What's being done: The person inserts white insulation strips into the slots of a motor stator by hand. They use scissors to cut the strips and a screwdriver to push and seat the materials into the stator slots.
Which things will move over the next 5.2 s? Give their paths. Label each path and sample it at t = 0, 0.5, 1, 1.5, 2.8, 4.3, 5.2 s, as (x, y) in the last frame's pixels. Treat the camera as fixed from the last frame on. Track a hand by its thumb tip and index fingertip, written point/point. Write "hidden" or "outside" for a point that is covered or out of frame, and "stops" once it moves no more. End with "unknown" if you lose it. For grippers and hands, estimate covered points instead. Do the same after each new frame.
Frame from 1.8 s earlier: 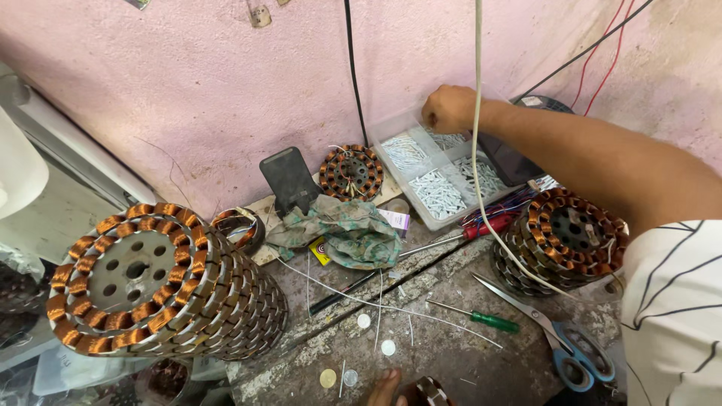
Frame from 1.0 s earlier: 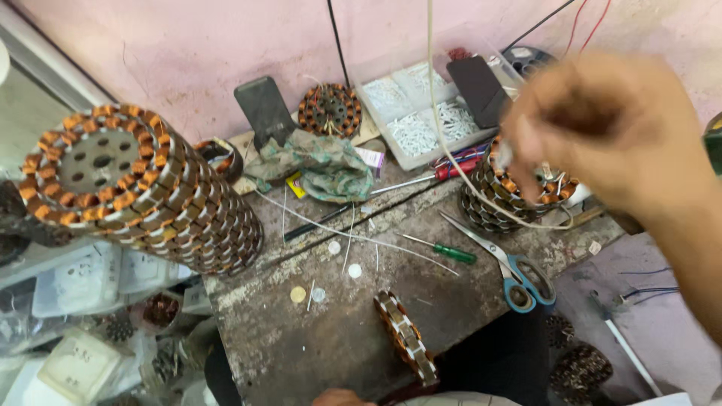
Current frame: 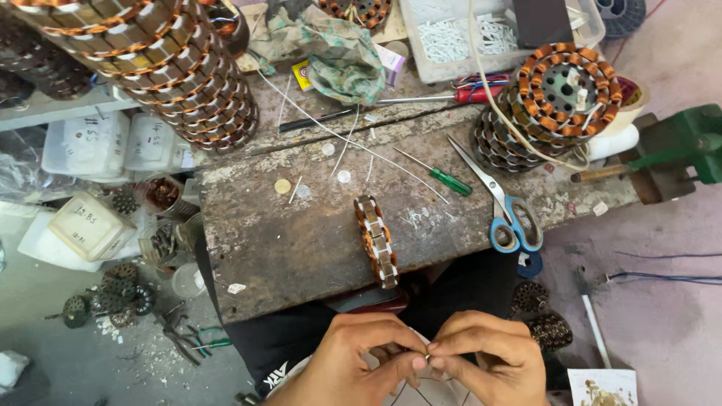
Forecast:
blue-handled scissors: (498, 194) (498, 194) (491, 193) (517, 338) (529, 271) (402, 296) (470, 256)
short white insulation sleeve: (428, 356) (442, 330) (470, 310) (475, 286) (306, 252) (314, 270) (342, 269)
left hand: (425, 360)/(425, 355) (439, 348)/(438, 343) (454, 314)/(452, 309) (453, 286)/(446, 285) (281, 257)/(249, 248) (328, 270)/(318, 264) (357, 270)/(353, 259)
right hand: (435, 362)/(436, 348) (459, 348)/(457, 341) (497, 231)/(514, 212) (514, 342)/(485, 340) (501, 324)/(507, 299) (388, 362)/(396, 300) (452, 294)/(465, 253)

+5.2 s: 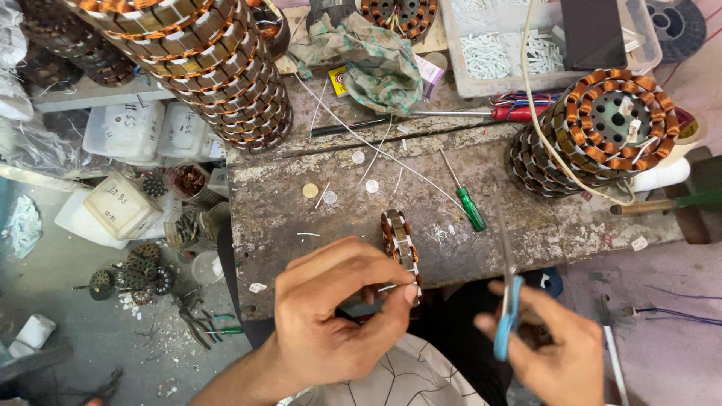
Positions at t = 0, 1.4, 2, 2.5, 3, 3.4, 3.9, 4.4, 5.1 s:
blue-handled scissors: (509, 282) (524, 227) stops
short white insulation sleeve: (389, 288) (434, 257) (433, 259) (428, 264) hidden hidden hidden hidden hidden
left hand: (403, 290)/(402, 280) (402, 308)/(358, 279) (399, 315)/(371, 279) (405, 317)/(379, 280) (410, 319)/(382, 271) (420, 302)/(405, 253) (461, 322)/(474, 294) (462, 335)/(475, 318) (447, 326)/(453, 323)
right hand: (486, 319)/(505, 279) (445, 266)/(455, 253) (441, 263)/(450, 253) (434, 271)/(440, 259) (430, 279)/(438, 257) (462, 288)/(471, 274) (511, 347)/(511, 326) (495, 340)/(497, 324) (475, 340)/(479, 322)

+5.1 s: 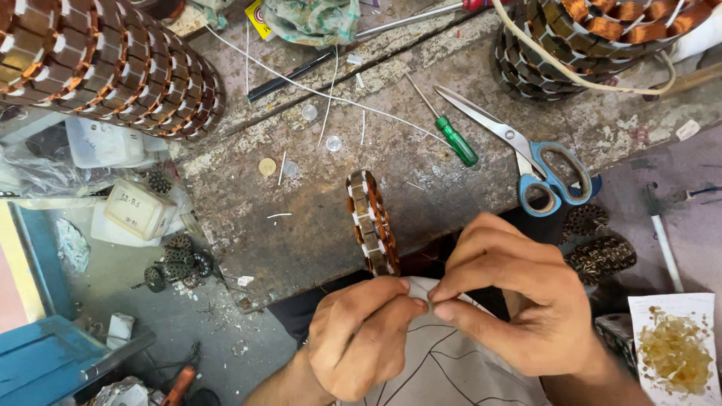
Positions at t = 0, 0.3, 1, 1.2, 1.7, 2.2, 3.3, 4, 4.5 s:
left hand: (412, 295)/(411, 297) (371, 293)/(357, 298) (383, 290)/(367, 285) (346, 299)/(310, 294) (339, 243)/(333, 226) (348, 246)/(342, 227) (415, 275)/(404, 280) (354, 264)/(335, 254) (351, 246)/(329, 227)
right hand: (440, 311)/(441, 292) (419, 292)/(424, 277) (424, 290)/(429, 275) (435, 237)/(442, 225) (422, 225)/(429, 218) (422, 221)/(428, 212) (434, 261)/(437, 245) (419, 227)/(426, 214) (414, 218)/(420, 210)

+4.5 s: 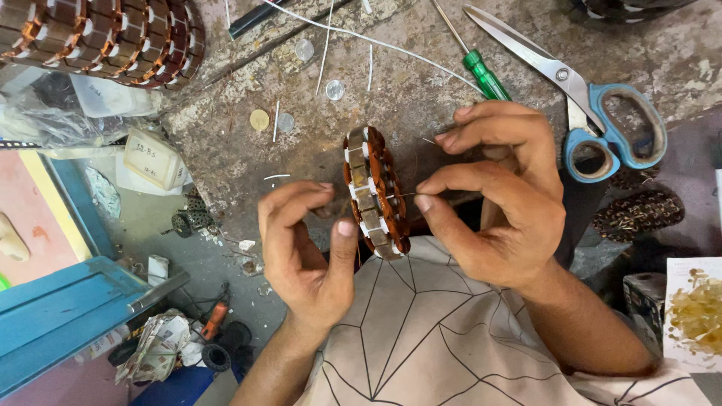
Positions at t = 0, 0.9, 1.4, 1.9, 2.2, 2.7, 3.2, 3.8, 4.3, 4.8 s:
left hand: (347, 221)/(321, 199) (353, 214)/(346, 199) (353, 215)/(343, 198) (356, 216)/(350, 200) (355, 215)/(349, 199) (359, 213)/(350, 198) (353, 210)/(349, 204) (296, 222)/(293, 221) (334, 225)/(321, 204) (338, 219)/(336, 208)
right hand: (421, 192)/(428, 184) (416, 195)/(424, 183) (415, 211)/(419, 167) (415, 204)/(415, 180) (409, 207)/(410, 183) (409, 202)/(416, 186) (411, 201)/(415, 180) (433, 205)/(438, 162) (413, 184)/(410, 166) (375, 270)/(397, 211)

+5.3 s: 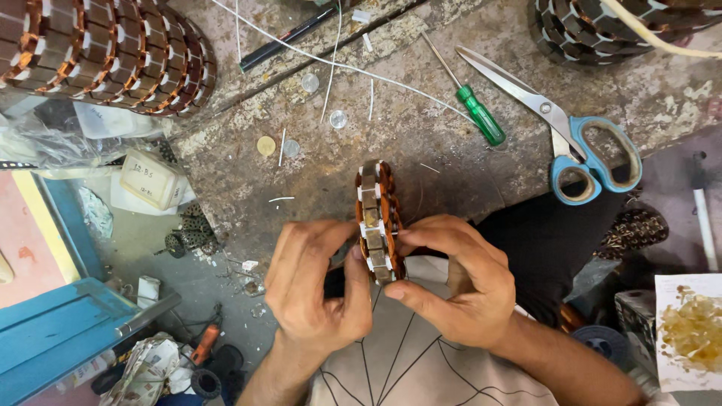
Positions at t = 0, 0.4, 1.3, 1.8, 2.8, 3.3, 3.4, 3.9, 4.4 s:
single copper-wound motor stator: (379, 222) (378, 224) (381, 225) (393, 224) (383, 246) (385, 238) stops
short white insulation sleeve offcut: (281, 198) (281, 198) (281, 198) (286, 196) (419, 260) (399, 250) (401, 247) (397, 254) hidden
left hand: (350, 246)/(349, 228) (349, 247)/(348, 237) (353, 252)/(353, 239) (273, 202)/(265, 191) (402, 297)/(374, 232) (417, 316)/(370, 222) (420, 314)/(372, 225) (420, 310)/(372, 225) (424, 311)/(383, 233)
right hand: (393, 293)/(411, 235) (394, 290)/(403, 239) (389, 297)/(407, 239) (401, 285)/(434, 233) (440, 269)/(447, 252) (419, 259)/(425, 242) (421, 256)/(428, 241) (419, 262)/(424, 246) (416, 257)/(417, 247)

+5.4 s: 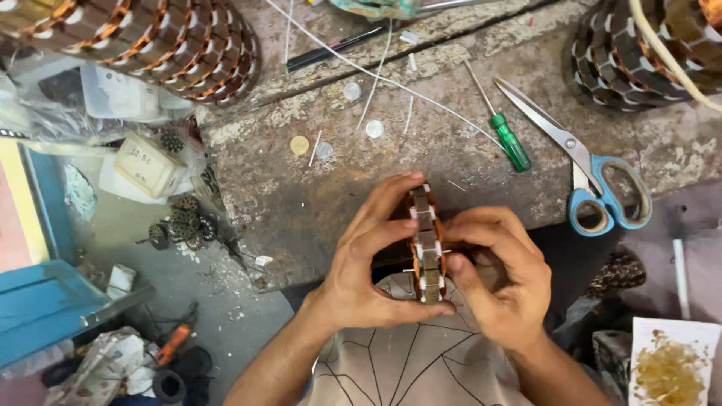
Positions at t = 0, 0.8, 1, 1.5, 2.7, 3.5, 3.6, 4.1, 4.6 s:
single copper-wound motor stator: (426, 242) (416, 218) (415, 217) (414, 221) (418, 227) (435, 235) stops
short white insulation sleeve: (410, 271) (410, 251) (410, 249) (407, 250) (408, 260) (428, 269) (428, 269) hidden hidden
left hand: (449, 312)/(412, 223) (409, 288)/(376, 247) (412, 285)/(382, 243) (410, 287)/(371, 244) (444, 297)/(408, 234) (431, 359)/(406, 333) (448, 319)/(413, 301) (434, 284)/(434, 278) (430, 286)/(427, 272)
right hand: (452, 254)/(453, 238) (455, 233)/(458, 226) (449, 238)/(458, 228) (456, 240)/(462, 221) (475, 226)/(486, 200) (482, 274)/(487, 260) (477, 279)/(485, 262) (465, 298)/(477, 272) (460, 298)/(475, 291)

